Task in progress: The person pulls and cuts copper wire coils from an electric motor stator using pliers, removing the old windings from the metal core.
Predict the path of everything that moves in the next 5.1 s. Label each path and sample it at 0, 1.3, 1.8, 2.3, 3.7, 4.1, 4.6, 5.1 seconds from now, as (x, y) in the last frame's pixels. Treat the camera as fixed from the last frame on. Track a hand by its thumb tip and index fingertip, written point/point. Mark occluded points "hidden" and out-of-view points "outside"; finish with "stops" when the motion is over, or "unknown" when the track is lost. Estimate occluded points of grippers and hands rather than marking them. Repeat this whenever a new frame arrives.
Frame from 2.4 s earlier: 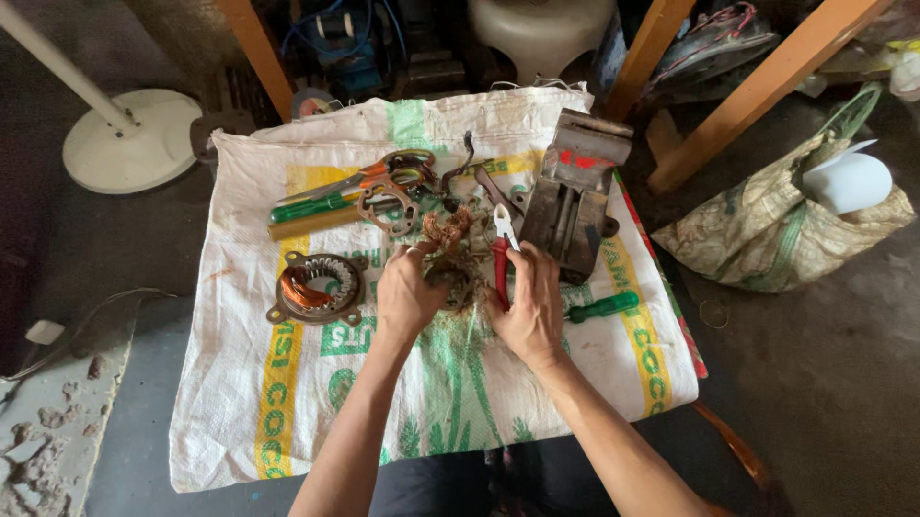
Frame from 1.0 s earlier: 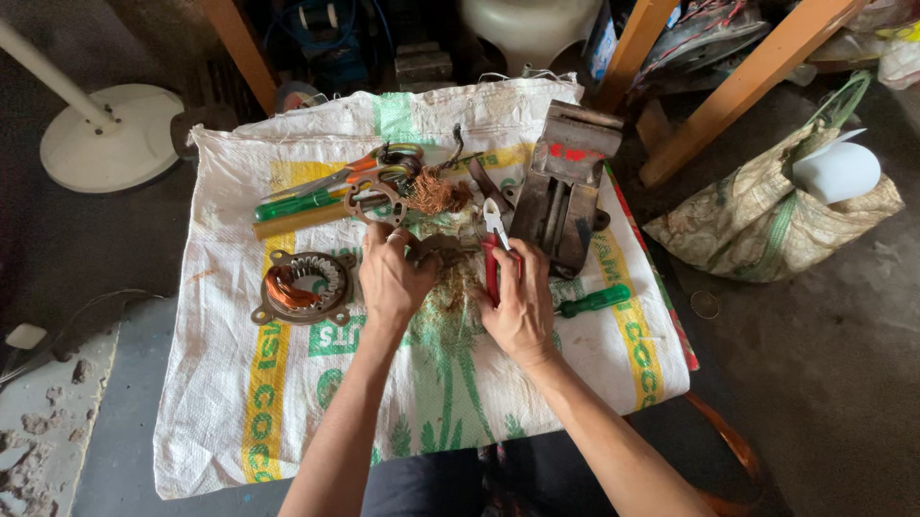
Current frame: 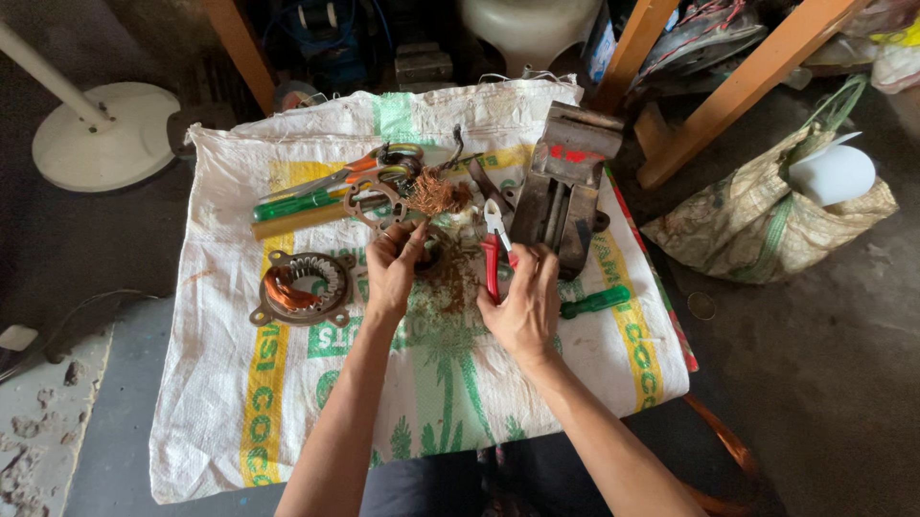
red-handled pliers: (497, 246) (477, 241) (485, 233) (479, 235) (478, 248) (468, 285) (454, 277) (479, 283)
left hand: (424, 230)/(426, 224) (414, 233)/(418, 228) (414, 230)/(420, 229) (419, 232)/(423, 229) (422, 232)/(425, 231) (418, 227)/(424, 234) (404, 235)/(413, 230) (414, 227)/(418, 233)
right hand: (482, 288)/(518, 250) (478, 198)/(484, 208) (499, 207)/(505, 214) (493, 215)/(495, 217) (488, 218)/(498, 228) (451, 241)/(454, 240) (464, 307)/(473, 281) (483, 330)/(481, 305)

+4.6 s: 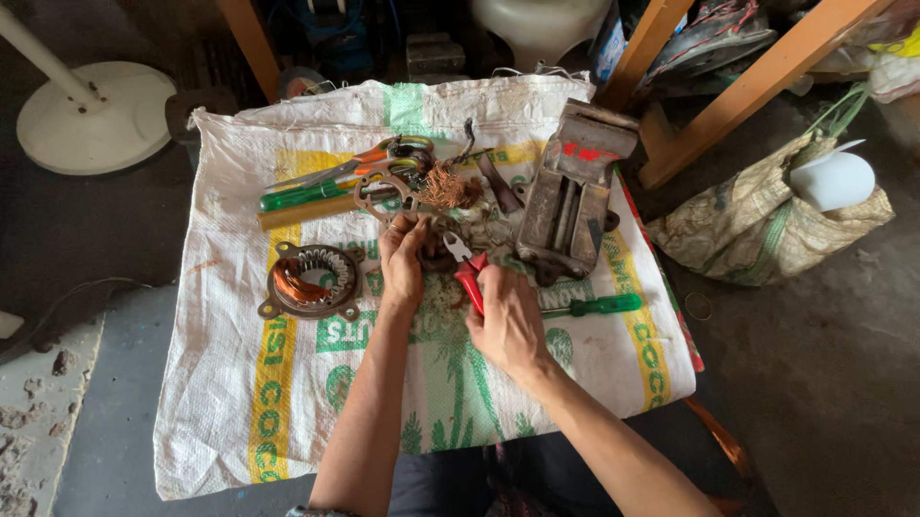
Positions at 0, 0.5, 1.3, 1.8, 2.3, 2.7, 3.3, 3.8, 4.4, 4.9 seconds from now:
red-handled pliers: (470, 273) (497, 280) (487, 279) (483, 274) (500, 278) (503, 298) (490, 288) (497, 277) (495, 283) (492, 283)
small motor stator core: (436, 244) (434, 248) (433, 248) (440, 253) (437, 249) (430, 261) (418, 252) (430, 256) (434, 258) (436, 259)
left hand: (419, 229)/(428, 224) (430, 221)/(433, 227) (415, 219)/(424, 234) (433, 222)/(430, 237) (429, 222)/(430, 242) (414, 227)/(418, 239) (394, 217)/(404, 231) (418, 226)/(419, 240) stops
right hand: (480, 303)/(489, 278) (500, 328)/(498, 303) (518, 329)/(514, 308) (511, 322)/(505, 298) (518, 310)/(520, 308) (530, 338)/(529, 329) (510, 336)/(508, 330) (534, 324)/(529, 299) (531, 325)/(526, 308) (530, 325)/(525, 309)

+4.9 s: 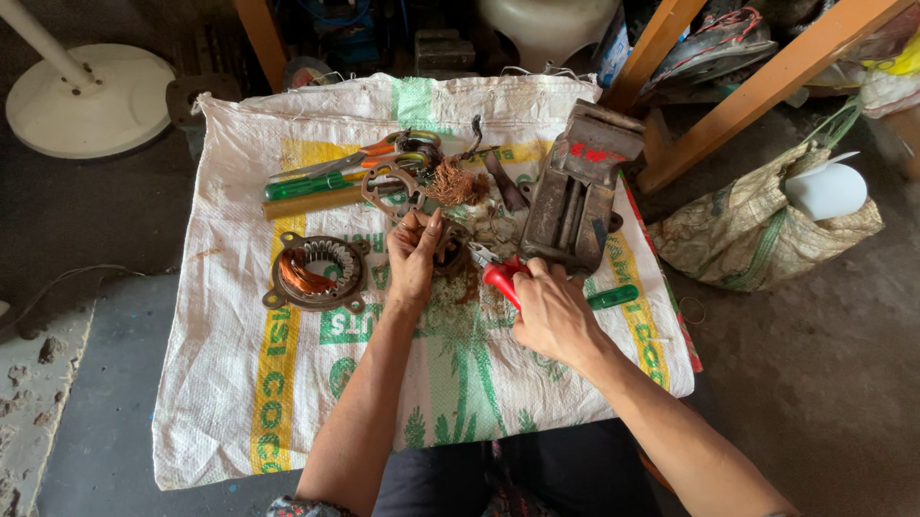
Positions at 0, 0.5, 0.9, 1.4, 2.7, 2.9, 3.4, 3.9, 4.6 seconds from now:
red-handled pliers: (502, 274) (492, 271) (502, 275) (503, 282) (515, 293) (510, 285) (518, 298) (499, 303) (501, 261)
small motor stator core: (447, 248) (451, 252) (457, 257) (469, 261) (442, 255) (441, 247) (453, 245) (448, 238) (437, 240)
left hand: (436, 217)/(437, 232) (450, 223)/(445, 239) (451, 221)/(452, 236) (465, 217)/(455, 238) (426, 228)/(440, 231) (418, 213)/(429, 235) (441, 214)/(449, 230) (438, 209)/(443, 220) (416, 205)/(426, 233)
right hand: (538, 318)/(533, 301) (523, 308)/(520, 299) (527, 308)/(524, 306) (531, 311)/(532, 306) (545, 326)/(545, 330) (540, 326)/(541, 325) (543, 337)/(539, 333) (510, 339)/(490, 325) (526, 307)/(527, 271)

